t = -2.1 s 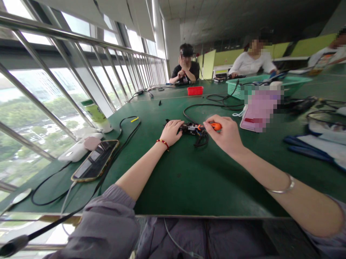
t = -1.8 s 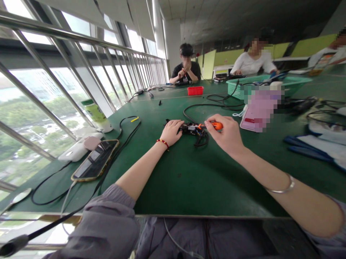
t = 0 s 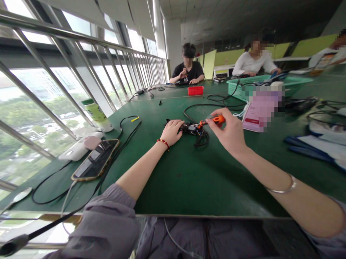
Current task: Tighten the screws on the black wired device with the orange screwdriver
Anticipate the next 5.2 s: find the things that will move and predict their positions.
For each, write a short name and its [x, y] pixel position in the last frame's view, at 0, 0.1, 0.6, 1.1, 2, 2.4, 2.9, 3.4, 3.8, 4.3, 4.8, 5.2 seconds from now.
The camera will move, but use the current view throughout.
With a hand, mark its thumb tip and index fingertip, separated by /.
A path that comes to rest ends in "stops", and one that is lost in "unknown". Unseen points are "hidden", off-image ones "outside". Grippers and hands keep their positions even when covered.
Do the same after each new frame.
orange screwdriver: [212, 121] [212, 121] [210, 120] [208, 122] [208, 116] [201, 107] [205, 108] [205, 109] [218, 111] [221, 115] [221, 119] [216, 118]
black wired device: [185, 128] [185, 128] [185, 128] [185, 128] [185, 127] [185, 127] [183, 128] [179, 130] [173, 130] [132, 123] [134, 122] [161, 120]
left hand: [181, 131]/[185, 123] [181, 131]/[185, 123] [181, 131]/[185, 123] [181, 131]/[185, 123] [181, 131]/[185, 123] [182, 131]/[185, 123] [184, 131]/[184, 126] [183, 132]/[178, 131] [177, 131]/[172, 132] [140, 122]/[136, 120] [139, 121]/[138, 117] [164, 123]/[165, 117]
right hand: [208, 121]/[212, 118] [208, 121]/[212, 118] [209, 122]/[210, 112] [207, 126]/[206, 114] [207, 116]/[206, 110] [202, 103]/[199, 99] [206, 109]/[203, 105] [208, 112]/[204, 112] [219, 108]/[217, 111] [219, 111]/[221, 114] [216, 118]/[217, 120] [208, 119]/[211, 119]

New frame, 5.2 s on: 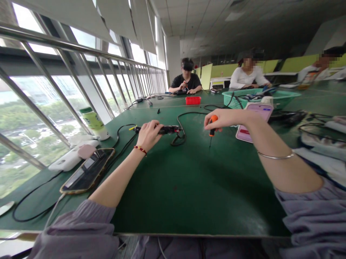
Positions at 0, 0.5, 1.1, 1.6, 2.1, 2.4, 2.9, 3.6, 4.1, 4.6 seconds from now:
orange screwdriver: [212, 129] [204, 137] [204, 144] [204, 144] [200, 144] [195, 146] stops
black wired device: [159, 129] [182, 138] stops
left hand: [162, 133]/[163, 127] [180, 139]/[182, 133] [151, 136]/[155, 135] [168, 144]/[170, 147] [182, 145]/[183, 147] [182, 139]/[183, 140] [182, 139]/[185, 140] [176, 143]/[181, 141] [179, 148]/[181, 149] [187, 143]/[189, 143]
right hand: [204, 130]/[207, 130] [204, 140]/[197, 135] [205, 146]/[196, 137] [204, 145]/[196, 136] [199, 147]/[194, 139] [195, 150]/[190, 142] stops

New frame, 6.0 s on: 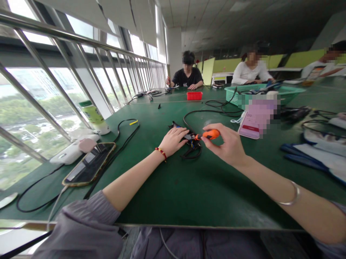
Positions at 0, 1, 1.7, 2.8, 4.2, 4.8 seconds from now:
orange screwdriver: [207, 135] [206, 136] [209, 130] [209, 136] [210, 129] [213, 130]
left hand: [187, 140]/[189, 132] [187, 140]/[189, 132] [190, 139]/[189, 133] [192, 143]/[188, 143] [187, 147]/[193, 140] [188, 148]/[192, 140]
right hand: [203, 139]/[204, 133] [202, 140]/[203, 136] [211, 130]/[208, 126] [208, 134]/[208, 129] [212, 130]/[211, 123] [215, 130]/[214, 123]

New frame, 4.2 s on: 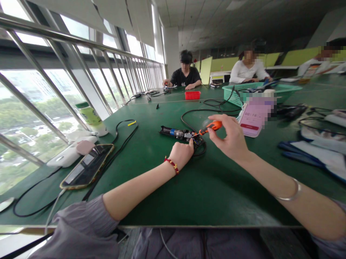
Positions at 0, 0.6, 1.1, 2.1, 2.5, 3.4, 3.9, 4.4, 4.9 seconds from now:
orange screwdriver: [208, 129] [210, 130] [211, 133] [212, 135] [210, 129] [211, 134] [208, 132] [207, 130] [208, 135]
right hand: [209, 130]/[208, 122] [213, 129]/[212, 122] [209, 130]/[208, 126] [209, 131]/[207, 128] [211, 128]/[208, 124] [210, 131]/[209, 129] [209, 133]/[208, 125] [210, 133]/[208, 124] [208, 134]/[206, 129]

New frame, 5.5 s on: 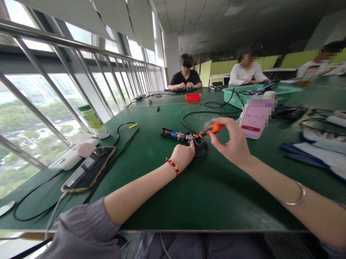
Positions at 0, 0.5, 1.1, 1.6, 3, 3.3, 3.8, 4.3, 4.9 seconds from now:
orange screwdriver: [208, 131] [210, 138] [208, 132] [211, 140] [208, 134] [207, 133] [209, 138] [210, 138] [208, 132]
right hand: [212, 134]/[210, 125] [211, 136]/[209, 129] [210, 135]/[209, 126] [210, 136]/[208, 133] [209, 138]/[207, 130] [209, 137]/[207, 128] [208, 138]/[207, 131] [209, 137]/[208, 131] [210, 136]/[209, 124]

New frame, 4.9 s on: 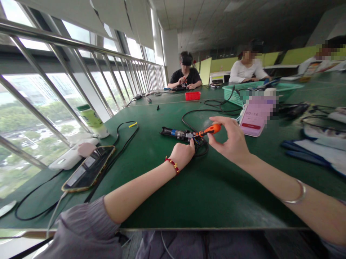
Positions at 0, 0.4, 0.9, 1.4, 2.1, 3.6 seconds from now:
orange screwdriver: [208, 130] [209, 134] [211, 136] [213, 136] [211, 135] [209, 134]
right hand: [210, 135]/[208, 122] [209, 134]/[208, 124] [208, 133]/[209, 134] [212, 132]/[211, 135] [208, 133]/[209, 135] [206, 133]/[208, 127]

